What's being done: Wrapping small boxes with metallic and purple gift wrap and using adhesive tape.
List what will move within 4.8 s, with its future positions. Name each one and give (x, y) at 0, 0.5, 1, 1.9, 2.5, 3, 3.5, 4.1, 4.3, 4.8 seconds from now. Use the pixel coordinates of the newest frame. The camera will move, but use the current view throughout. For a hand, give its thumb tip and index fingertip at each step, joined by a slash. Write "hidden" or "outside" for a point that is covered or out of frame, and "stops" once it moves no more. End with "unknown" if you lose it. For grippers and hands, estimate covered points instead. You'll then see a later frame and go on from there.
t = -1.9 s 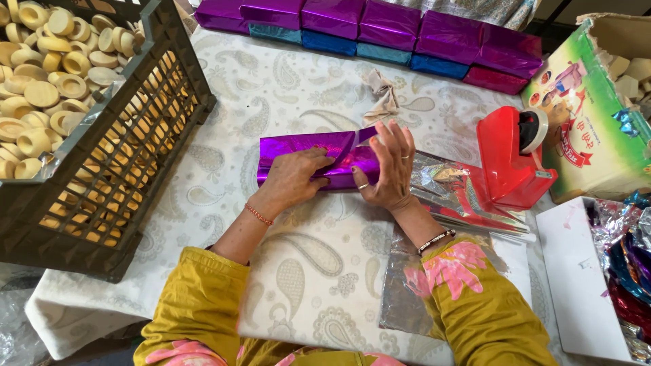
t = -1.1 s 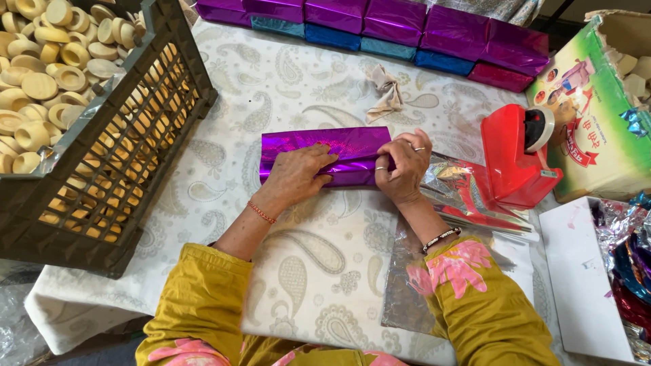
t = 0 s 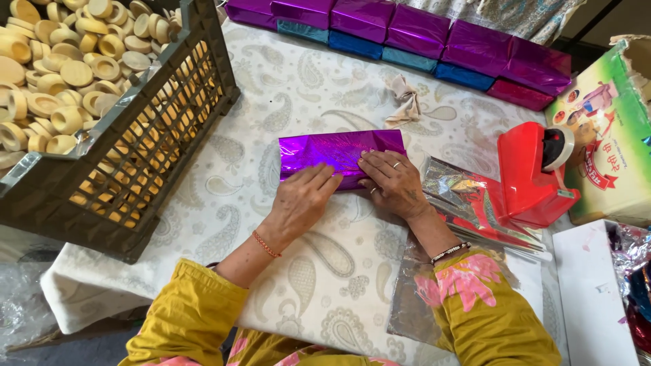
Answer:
small box wrapped in purple foil: (342, 160) (347, 154) (348, 146) (351, 143) stops
left hand: (326, 187)/(336, 174) (339, 183)/(341, 163) (344, 172)/(346, 156) (348, 171)/(347, 152) (346, 171)/(348, 157) (344, 171)/(347, 155) stops
right hand: (362, 181)/(359, 162) (371, 174)/(365, 160) (397, 150)/(410, 128) (371, 169)/(366, 151) (371, 164)/(372, 151) (548, 144)/(544, 139) (557, 182)/(560, 183) (559, 180)/(559, 183) (561, 180)/(561, 182) (572, 180)/(569, 176)

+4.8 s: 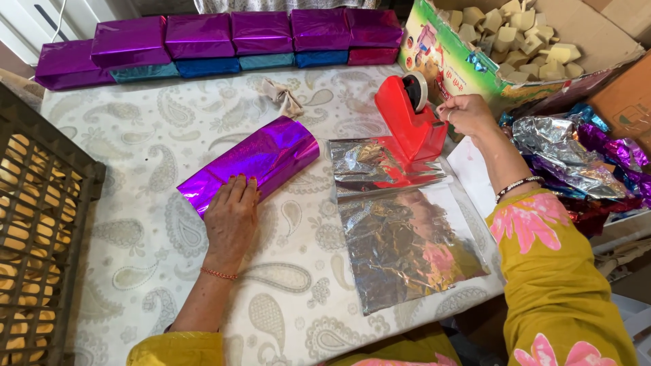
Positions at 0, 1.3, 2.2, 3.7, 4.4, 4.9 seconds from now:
right hand: (442, 114)/(438, 111) (456, 127)/(448, 133) (448, 128)/(444, 133) (278, 169)/(285, 175) (283, 169)/(302, 176) (288, 171)/(299, 181)

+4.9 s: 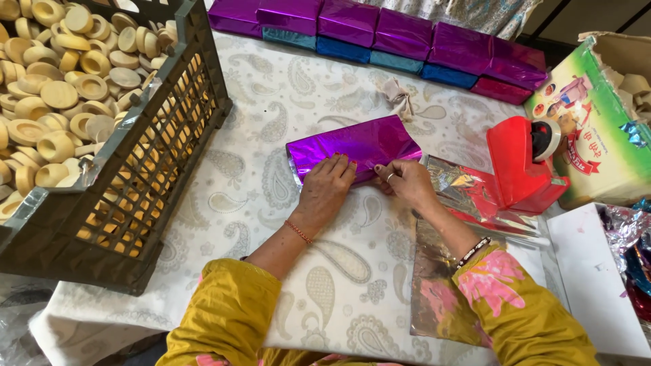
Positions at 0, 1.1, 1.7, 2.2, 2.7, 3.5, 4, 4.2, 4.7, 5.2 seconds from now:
left hand: (347, 178)/(350, 163) (349, 179)/(351, 162) (358, 181)/(359, 165) (360, 187)/(362, 171) (354, 194)/(346, 177) (339, 181)/(340, 175) stops
right hand: (377, 168)/(382, 181) (379, 184)/(370, 162) (393, 175)/(389, 154) (385, 188)/(372, 164) (382, 193)/(365, 170) (386, 185)/(376, 160) (386, 183)/(378, 165) (385, 180)/(379, 169) (539, 162)/(539, 159) (558, 168)/(558, 170)

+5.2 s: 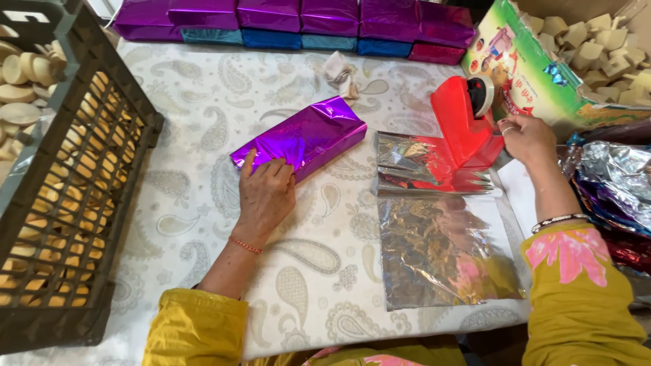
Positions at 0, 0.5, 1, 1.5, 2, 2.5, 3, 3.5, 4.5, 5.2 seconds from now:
right hand: (502, 122)/(503, 124) (497, 126)/(498, 127) (501, 124)/(500, 126) (503, 119)/(503, 121) (501, 127)/(506, 116) (500, 134)/(511, 122) (503, 138)/(513, 128) (513, 138)/(502, 142) (502, 140)/(499, 145) (505, 141)/(500, 145)

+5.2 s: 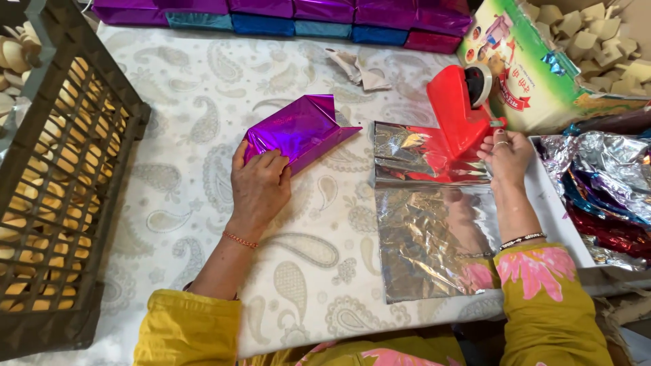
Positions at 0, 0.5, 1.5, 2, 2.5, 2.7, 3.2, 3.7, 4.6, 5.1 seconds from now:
left hand: (287, 167)/(287, 160) (287, 166)/(286, 160) (291, 169)/(289, 166) (294, 171)/(289, 168) (292, 169)/(290, 170) (292, 169)/(289, 171) (292, 167)/(289, 161) (304, 172)/(290, 145) (313, 162)/(310, 135) (324, 150)/(326, 133)
right hand: (499, 129)/(494, 133) (498, 130)/(493, 135) (346, 140)/(342, 144) (300, 149)/(303, 157) (298, 155)/(304, 162) (299, 156)/(308, 161) (308, 161)/(316, 169) (345, 139)/(347, 148) (335, 158)/(334, 130) (342, 148)/(341, 137)

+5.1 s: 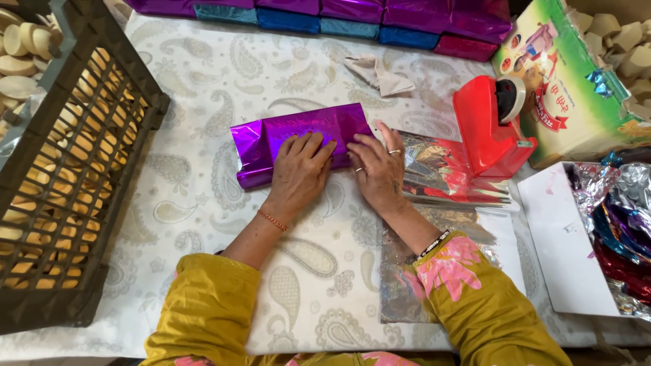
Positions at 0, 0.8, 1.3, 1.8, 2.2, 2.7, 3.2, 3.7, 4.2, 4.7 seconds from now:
right hand: (349, 158)/(349, 147) (479, 113)/(482, 108) (518, 138)/(520, 137) (526, 133)/(524, 132) (529, 143)/(525, 139) (522, 155)/(529, 145) (542, 148)/(519, 158) (522, 152)/(515, 157) (526, 152)/(523, 156) (509, 159)/(505, 160)

